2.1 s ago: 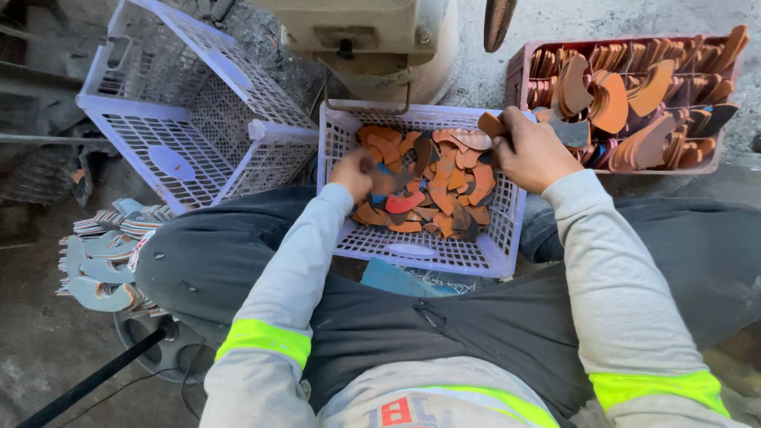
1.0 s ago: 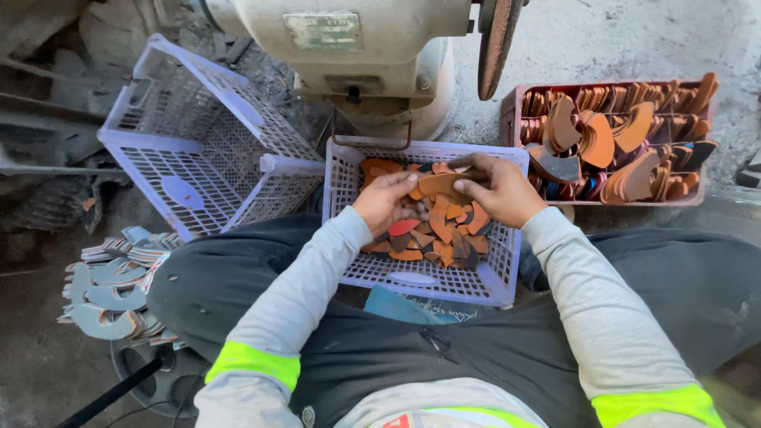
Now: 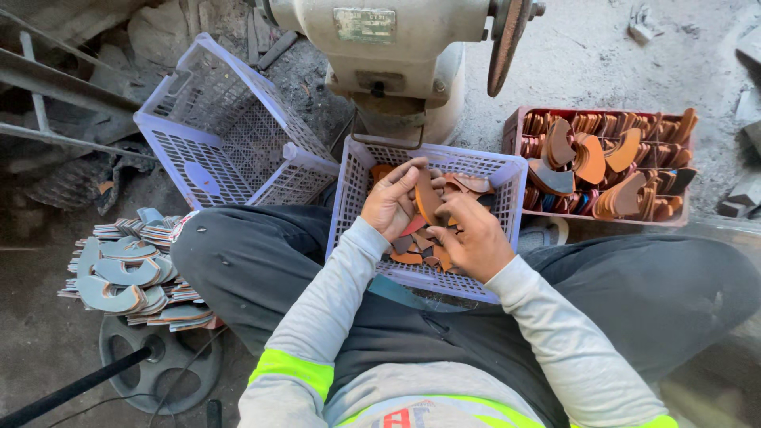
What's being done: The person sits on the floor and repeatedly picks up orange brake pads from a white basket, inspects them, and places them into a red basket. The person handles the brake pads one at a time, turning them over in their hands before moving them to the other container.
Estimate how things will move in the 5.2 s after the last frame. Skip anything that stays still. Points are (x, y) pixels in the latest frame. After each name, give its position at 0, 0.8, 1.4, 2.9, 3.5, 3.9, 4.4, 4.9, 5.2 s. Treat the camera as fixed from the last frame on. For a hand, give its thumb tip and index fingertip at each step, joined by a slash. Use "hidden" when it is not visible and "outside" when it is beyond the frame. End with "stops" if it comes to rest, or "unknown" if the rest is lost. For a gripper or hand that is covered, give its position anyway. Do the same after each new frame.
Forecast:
stack of brown curved brake pads: (426, 196) (447, 203) (449, 196) (637, 140) (668, 135) (638, 146) (627, 151) stops
left hand: (412, 171)/(424, 161) (435, 180)/(441, 174) (435, 174)/(440, 167) (417, 176)/(421, 167) (421, 187)/(423, 178) (420, 192)/(420, 184) (425, 196)/(426, 187) (393, 203)/(394, 202) (442, 262)/(443, 261)
right hand: (431, 231)/(442, 214) (437, 223)/(449, 200) (440, 215)/(456, 199) (612, 150)/(636, 151) (672, 135)/(672, 135) (644, 146)/(655, 149) (636, 146)/(648, 149) (611, 109)/(619, 106) (525, 174)/(531, 160)

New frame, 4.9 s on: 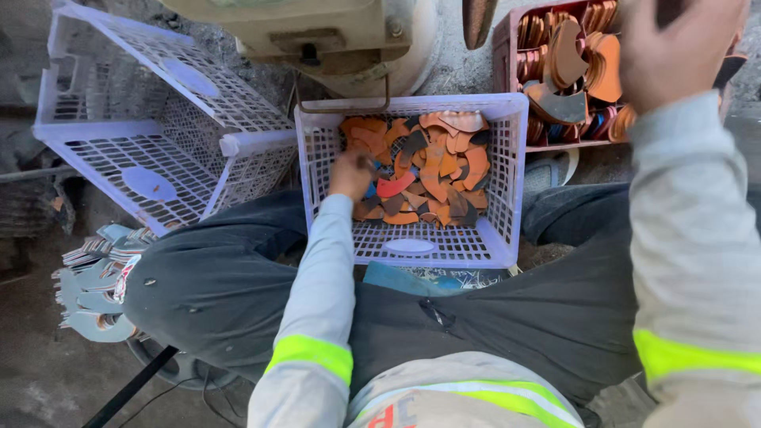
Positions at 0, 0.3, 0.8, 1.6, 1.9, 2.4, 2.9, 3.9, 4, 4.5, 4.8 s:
stack of orange curved brake pads: hidden hidden hidden hidden hidden hidden hidden (404, 156) (411, 142) (428, 168) (422, 186)
left hand: (372, 161)/(373, 158) (440, 212)/(440, 208) (366, 177)/(373, 150) (368, 184)/(370, 162) (429, 206)/(439, 199) (383, 182)/(394, 151) (415, 169)/(424, 149) (400, 161)/(401, 154) (408, 150)/(410, 137) (417, 205)/(428, 160) (403, 182)/(408, 157)
right hand: (643, 2)/outside (525, 121)/(531, 100) (513, 139)/(519, 109) (505, 143)/(514, 109) (500, 143)/(506, 108) (502, 144)/(509, 111) (463, 192)/(469, 189) (440, 154)/(448, 147) (442, 143)/(450, 132) (427, 195)/(437, 161) (428, 219)/(429, 190)

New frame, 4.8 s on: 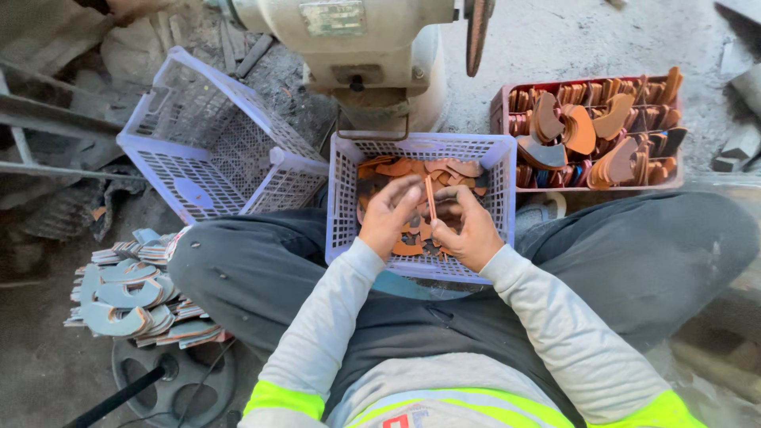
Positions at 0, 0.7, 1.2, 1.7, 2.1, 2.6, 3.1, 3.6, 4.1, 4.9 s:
stack of orange curved brake pads: (430, 199) (417, 193) (418, 200) (416, 189) (420, 170) (434, 165) (401, 183) (403, 183) (417, 175) (390, 186)
left hand: (416, 194)/(420, 179) (399, 174)/(408, 161) (413, 190)/(427, 166) (413, 178)/(417, 154) (385, 161)/(392, 155) (403, 167)/(410, 164) (382, 161)/(394, 144) (383, 162)/(396, 146) (385, 159)/(396, 155) (369, 172)/(369, 156)
right hand: (435, 224)/(437, 201) (424, 229)/(417, 187) (413, 235)/(415, 194) (417, 222)/(427, 209) (444, 184)/(450, 183) (445, 180)/(457, 174) (411, 215)/(403, 183) (422, 209)/(427, 194) (437, 182)/(443, 181) (449, 212)/(453, 208)

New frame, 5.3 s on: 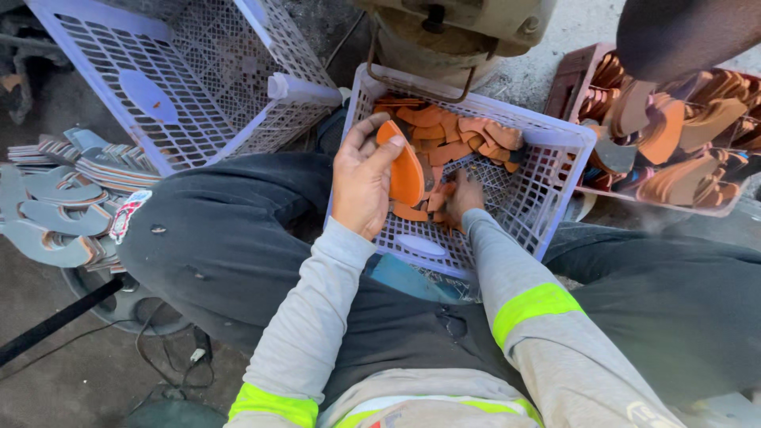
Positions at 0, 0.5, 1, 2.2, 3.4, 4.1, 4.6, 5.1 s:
stack of orange curved brake pads: (402, 166) (404, 171) (401, 170) (441, 175) (428, 166) (432, 180) (422, 182) (430, 187)
left hand: (395, 144)/(385, 117) (404, 146)/(400, 123) (403, 138)/(399, 125) (434, 156)/(453, 125) (432, 150)/(431, 116) (428, 164)/(445, 135) (435, 159)/(433, 132) (437, 152)/(436, 137)
right hand: (441, 198)/(450, 169) (455, 209)/(450, 190) (479, 153)/(478, 148) (440, 217)/(452, 201) (454, 187)/(453, 171) (457, 179)/(472, 177) (511, 175)/(492, 160) (484, 192)/(490, 171)

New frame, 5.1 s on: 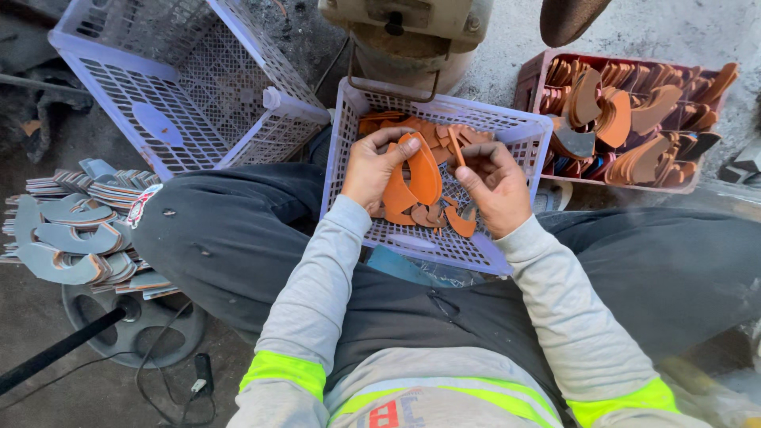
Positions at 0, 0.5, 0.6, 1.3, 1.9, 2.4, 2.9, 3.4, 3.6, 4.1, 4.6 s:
stack of orange curved brake pads: (413, 176) (413, 190) (412, 187) (397, 169) (403, 174) (414, 191) (408, 189) (398, 193) (395, 191) (388, 188) (391, 185)
orange curved brake pad: hidden hidden hidden hidden (451, 169) (438, 164) (436, 154) (428, 162) (429, 163) (425, 155) (448, 139)
left hand: (415, 142)/(414, 132) (411, 141)/(416, 133) (407, 142)/(413, 131) (387, 131)/(390, 121) (397, 130)/(406, 125) (417, 145)/(426, 142) (424, 137)/(431, 131) (412, 135)/(416, 127) (411, 134)/(420, 123) (410, 128)/(423, 113) (401, 130)/(404, 121)
right hand: (459, 172)/(464, 155) (424, 172)/(426, 152) (428, 169)/(429, 151) (448, 219)/(459, 203) (457, 176)/(452, 158) (439, 180)/(442, 159) (438, 185)/(442, 153) (441, 190)/(432, 151) (432, 198)/(432, 146) (437, 196)/(437, 151) (480, 145)/(464, 135)

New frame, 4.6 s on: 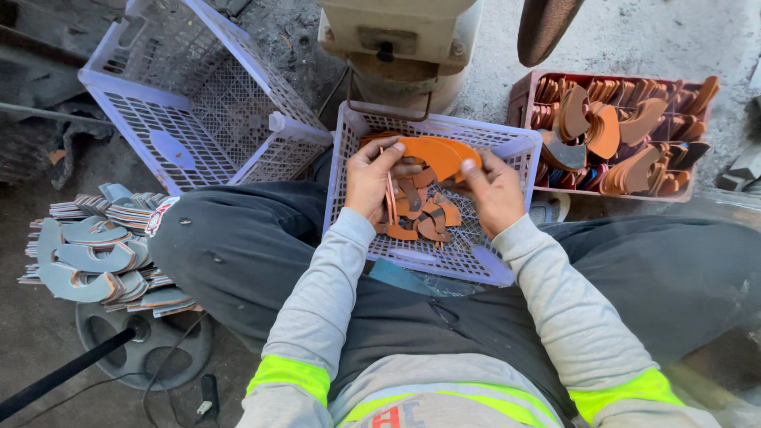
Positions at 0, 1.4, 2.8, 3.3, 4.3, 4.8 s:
stack of orange curved brake pads: (390, 200) (385, 201) (400, 206) (396, 211) (428, 218) (426, 221)
orange curved brake pad: (442, 155) (425, 168) (425, 172) (422, 180) (465, 168) (459, 174)
left hand: (398, 148)/(400, 140) (398, 144)/(412, 128) (417, 155)/(420, 138) (417, 158)/(421, 147) (450, 166)/(448, 154) (455, 167)/(453, 162)
right hand: (472, 159)/(457, 151) (425, 202)/(442, 170) (432, 198)/(431, 179) (428, 204)/(433, 185) (474, 180)/(485, 169) (462, 193)/(467, 173)

